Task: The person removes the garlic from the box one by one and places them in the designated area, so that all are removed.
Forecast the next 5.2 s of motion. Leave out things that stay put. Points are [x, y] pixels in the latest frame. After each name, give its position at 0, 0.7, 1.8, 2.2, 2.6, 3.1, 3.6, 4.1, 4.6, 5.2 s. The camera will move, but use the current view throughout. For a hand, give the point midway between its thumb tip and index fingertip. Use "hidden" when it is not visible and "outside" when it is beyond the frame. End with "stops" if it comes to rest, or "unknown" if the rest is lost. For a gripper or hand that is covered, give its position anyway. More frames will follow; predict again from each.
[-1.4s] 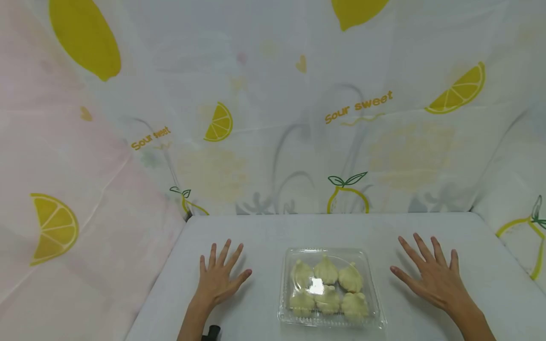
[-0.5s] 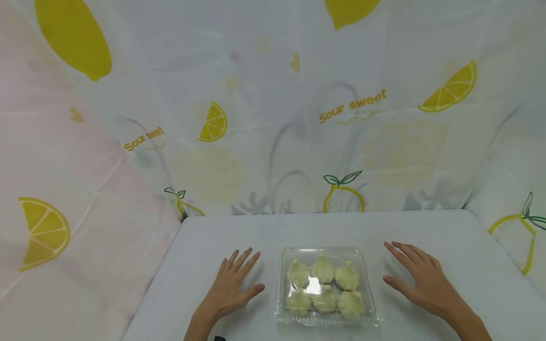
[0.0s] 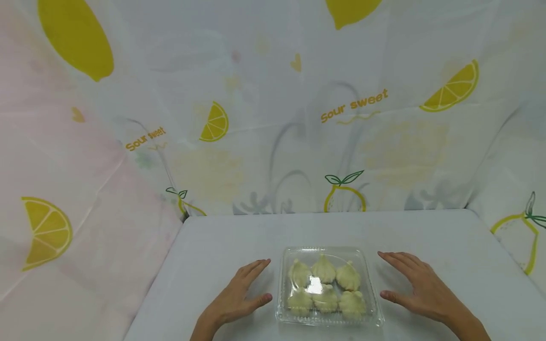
left hand: [265, 278] [272, 296] [276, 303] [275, 303] [275, 303] [275, 304] [276, 302] [277, 300] [277, 302] [278, 308]
right hand: [376, 274] [370, 292] stops

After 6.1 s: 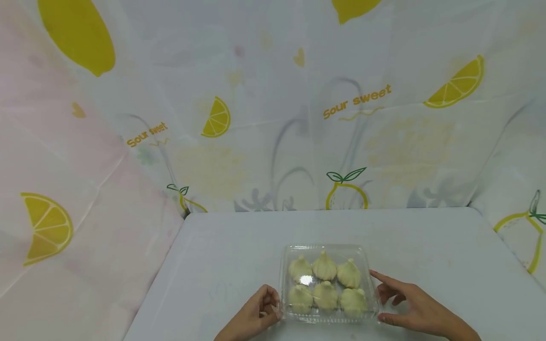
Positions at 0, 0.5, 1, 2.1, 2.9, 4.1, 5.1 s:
left hand: [277, 308] [277, 305] [274, 290] [272, 253] [273, 226] [276, 233] [277, 238]

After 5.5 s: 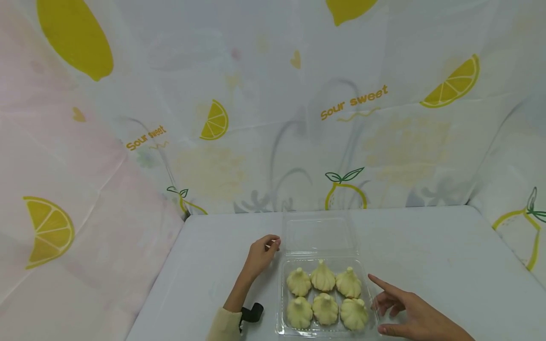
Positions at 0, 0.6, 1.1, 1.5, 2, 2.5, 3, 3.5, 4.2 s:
left hand: [275, 241] [269, 251] [268, 267] [269, 280] [273, 296] [274, 302] stops
right hand: [370, 299] [370, 299] [370, 300] [370, 300] [370, 300] [369, 299] [366, 294] [359, 298] [354, 308]

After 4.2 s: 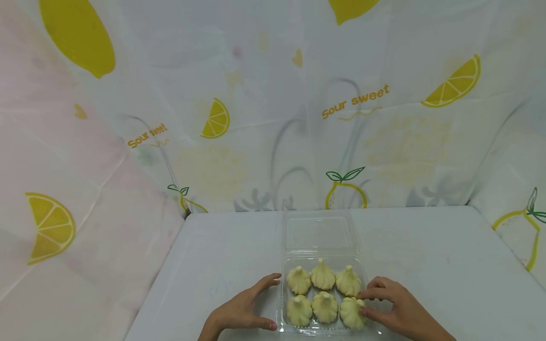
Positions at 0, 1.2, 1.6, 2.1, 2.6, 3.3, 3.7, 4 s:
garlic bulb: [352, 313] [364, 285] [376, 272] [383, 261] stops
right hand: [353, 307] [370, 285] [382, 271] [387, 260] [386, 260] stops

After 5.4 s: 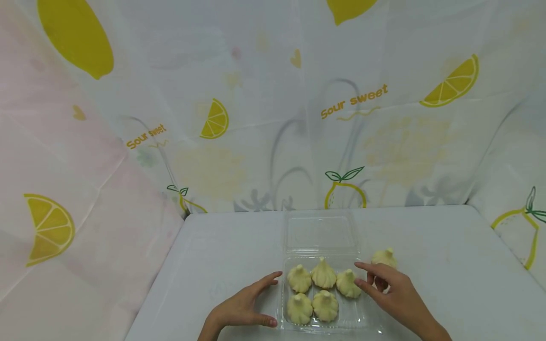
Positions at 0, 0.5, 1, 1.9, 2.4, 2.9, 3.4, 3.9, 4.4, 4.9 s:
garlic bulb: [325, 306] [325, 306] [325, 306] [325, 306] [328, 305] [333, 298] [347, 284] [375, 265] [403, 252] [415, 251]
right hand: [352, 277] [342, 284] [332, 293] [322, 300] [325, 304] [332, 296] [353, 282] [380, 261] [412, 248] [422, 245]

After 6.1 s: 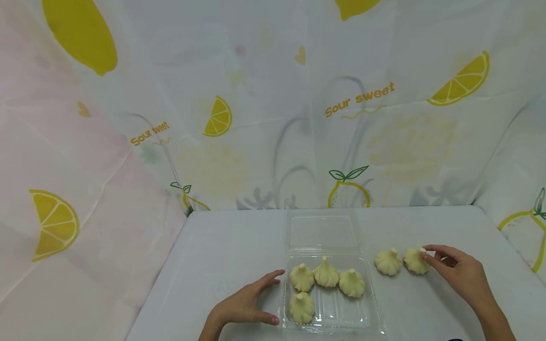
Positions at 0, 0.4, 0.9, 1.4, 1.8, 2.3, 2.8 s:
right hand: [420, 253] [413, 250] [383, 264] [358, 274] [342, 281] [327, 290] [320, 293]

